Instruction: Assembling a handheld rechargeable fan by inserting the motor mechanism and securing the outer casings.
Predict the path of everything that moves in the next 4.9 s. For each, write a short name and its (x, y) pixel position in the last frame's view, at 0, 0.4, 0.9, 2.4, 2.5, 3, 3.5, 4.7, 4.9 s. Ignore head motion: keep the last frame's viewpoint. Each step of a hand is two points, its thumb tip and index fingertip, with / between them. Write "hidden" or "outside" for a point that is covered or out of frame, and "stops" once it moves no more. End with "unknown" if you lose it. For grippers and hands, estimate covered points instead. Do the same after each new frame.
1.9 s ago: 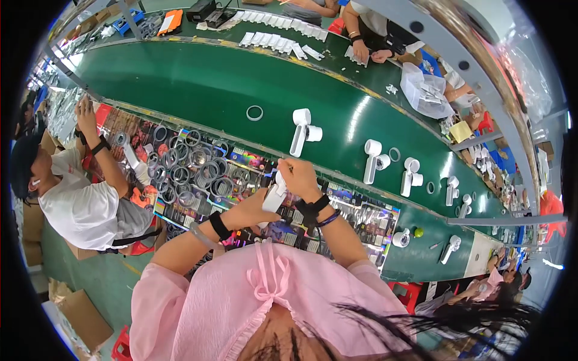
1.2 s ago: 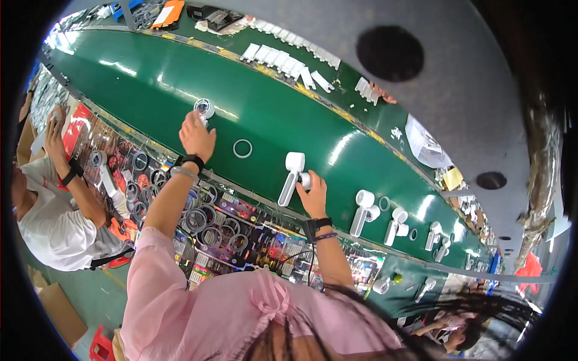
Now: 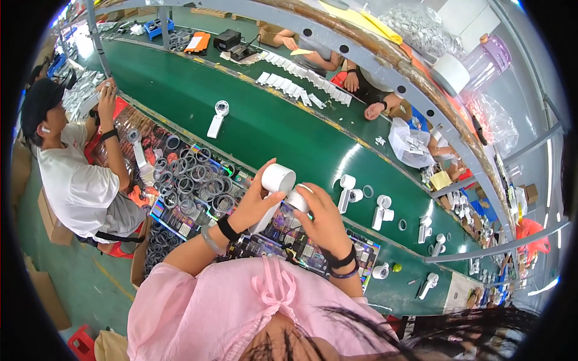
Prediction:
white handheld fan: (275, 194) (275, 225) (282, 237) (275, 149) (278, 143) (271, 131) stops
white handheld fan: (347, 192) (347, 192) (347, 192) (332, 181) (333, 180) (289, 184) (299, 223) (301, 223) (302, 218)
left hand: (283, 195)/(277, 163) (274, 200)/(283, 187) (282, 209)/(294, 224) (275, 154)/(270, 152) (271, 152)/(262, 141) (286, 158)/(287, 169) (295, 186)/(309, 206) (301, 197)/(306, 223) (300, 199)/(303, 225)
right hand: (301, 210)/(301, 188) (298, 218)/(284, 187) (297, 223)/(271, 207) (320, 201)/(329, 201) (323, 201)/(331, 203) (297, 206)/(309, 190) (327, 211)/(315, 195) (309, 203)/(295, 209) (309, 207)/(300, 206)

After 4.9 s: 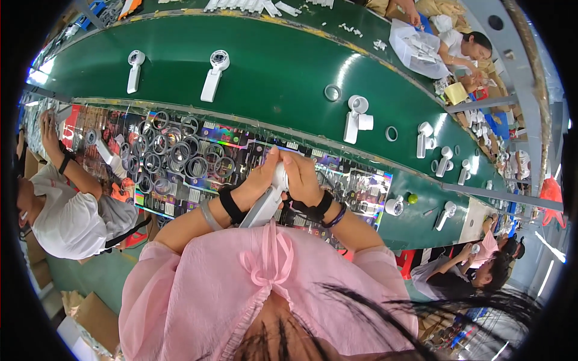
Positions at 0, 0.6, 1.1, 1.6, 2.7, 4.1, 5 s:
white handheld fan: (271, 194) (284, 122) (250, 77) (179, 87) stops
white handheld fan: (355, 118) (355, 118) (343, 110) (261, 152) (265, 219) (244, 85) (190, 77)
white handheld fan: (424, 139) (424, 139) (424, 139) (424, 139) (424, 139) (405, 124) (256, 152)
left hand: (275, 148)/(287, 179) (283, 135)/(279, 128) (257, 97)/(248, 84) (260, 112)/(267, 120) (265, 156)/(283, 182) (245, 87)/(242, 84) (250, 102)/(265, 113)
right hand: (287, 158)/(277, 156) (317, 114)/(319, 108) (332, 127)/(345, 124) (297, 158)/(309, 141) (294, 160)/(280, 135) (391, 141)/(407, 142) (284, 164)/(295, 137)

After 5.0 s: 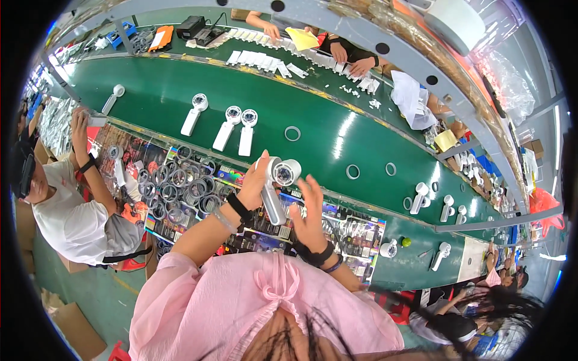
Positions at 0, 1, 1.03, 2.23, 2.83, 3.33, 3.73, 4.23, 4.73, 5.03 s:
white handheld fan: (274, 187) (263, 241) (262, 241) (257, 211) (236, 199) (210, 201) (210, 253) (209, 282) (221, 279) (226, 280)
gray plastic ring: (293, 134) (293, 134) (293, 134) (293, 134) (265, 129) (263, 169) (265, 211) (267, 232) (280, 242) (262, 271)
left hand: (266, 152)/(276, 162) (268, 193)/(278, 195) (268, 193)/(279, 196) (257, 183)/(273, 199) (236, 179)/(249, 190) (207, 169)/(244, 175) (208, 194)/(249, 201) (213, 197)/(254, 213) (220, 203)/(258, 211) (229, 215)/(256, 216)
right hand: (292, 204)/(302, 182) (291, 210)/(276, 185) (291, 210)/(275, 185) (278, 162)/(269, 167) (264, 138)/(269, 118) (267, 186)/(279, 147) (281, 214)/(273, 191) (273, 245)/(279, 195) (276, 252)/(298, 207) (259, 265)/(285, 256)

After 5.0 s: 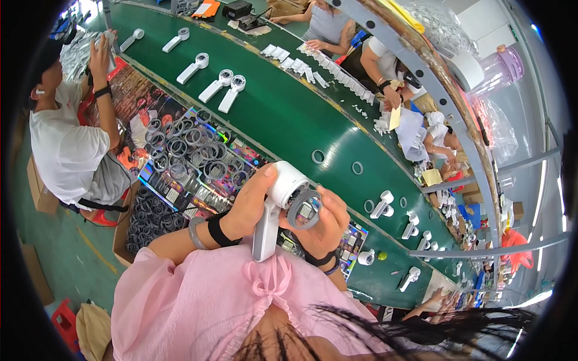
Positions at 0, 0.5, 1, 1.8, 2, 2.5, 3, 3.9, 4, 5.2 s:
white handheld fan: (275, 206) (274, 205) (279, 204) (272, 194) (273, 194) (268, 200) (262, 213) (264, 219) (263, 219) (272, 212)
gray plastic ring: (304, 208) (299, 212) (300, 201) (289, 171) (288, 174) (281, 182) (273, 199) (273, 204) (273, 203) (291, 202)
left hand: (268, 164)/(288, 174) (272, 187)/(288, 169) (282, 180)/(297, 166) (281, 161)/(290, 170) (281, 162)/(289, 179) (275, 176)/(275, 173) (270, 214)/(267, 187) (274, 198)/(268, 193) (275, 193)/(268, 198) (268, 168)/(284, 173)
right hand: (278, 221)/(320, 204) (276, 225)/(318, 212) (277, 218)/(309, 190) (307, 179)/(300, 158) (307, 173)/(287, 171) (292, 183)/(282, 169) (288, 183)/(266, 184) (276, 185)/(270, 191) (276, 185)/(270, 192) (274, 217)/(293, 179)

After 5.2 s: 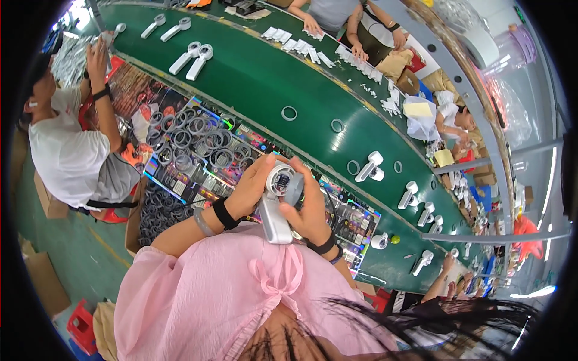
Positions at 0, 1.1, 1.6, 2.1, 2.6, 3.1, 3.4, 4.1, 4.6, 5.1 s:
white handheld fan: (275, 200) (276, 205) (274, 207) (277, 206) (284, 209) (283, 210) (280, 214) (282, 198) (293, 200) (291, 201)
gray plastic ring: (294, 190) (312, 199) (316, 201) (305, 194) (304, 199) (298, 195) (294, 196) (287, 186) (294, 197) (295, 199)
left hand: (269, 155)/(288, 158) (264, 166)/(282, 164) (269, 172)/(281, 165) (264, 165)/(282, 167) (277, 171)/(286, 167) (274, 170)/(285, 168) (271, 173)/(282, 173) (290, 198)/(289, 157) (290, 203)/(287, 165) (290, 203)/(287, 171)
right hand: (278, 206)/(296, 165) (322, 217)/(309, 174) (324, 225)/(320, 175) (295, 220)/(312, 170) (283, 222)/(312, 178) (278, 219)/(307, 175) (275, 220)/(302, 176) (279, 201)/(302, 163) (329, 172)/(303, 167) (326, 172)/(295, 169)

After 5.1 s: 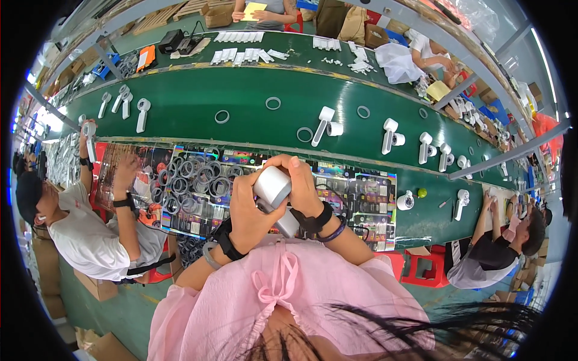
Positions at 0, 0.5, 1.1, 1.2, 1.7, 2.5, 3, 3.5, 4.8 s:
white handheld fan: (277, 199) (277, 206) (260, 198) (263, 198) (280, 221) (281, 211) (296, 200) (306, 220) (240, 189)
gray plastic ring: (280, 196) (279, 199) (259, 180) (260, 180) (270, 202) (267, 195) (284, 187) (291, 214) (229, 169)
left hand: (280, 201)/(262, 174) (282, 209)/(261, 179) (246, 179)/(261, 178) (246, 182)/(261, 180) (286, 223)/(265, 177) (246, 188)/(254, 158) (276, 176)/(290, 171) (282, 209)/(297, 203) (237, 170)/(236, 160)
right hand: (294, 159)/(269, 169) (286, 162)/(266, 178) (276, 172)/(261, 166) (273, 173)/(259, 167) (276, 174)/(259, 185) (280, 166)/(256, 167) (272, 194)/(271, 186) (273, 207)/(276, 185) (247, 205)/(254, 174)

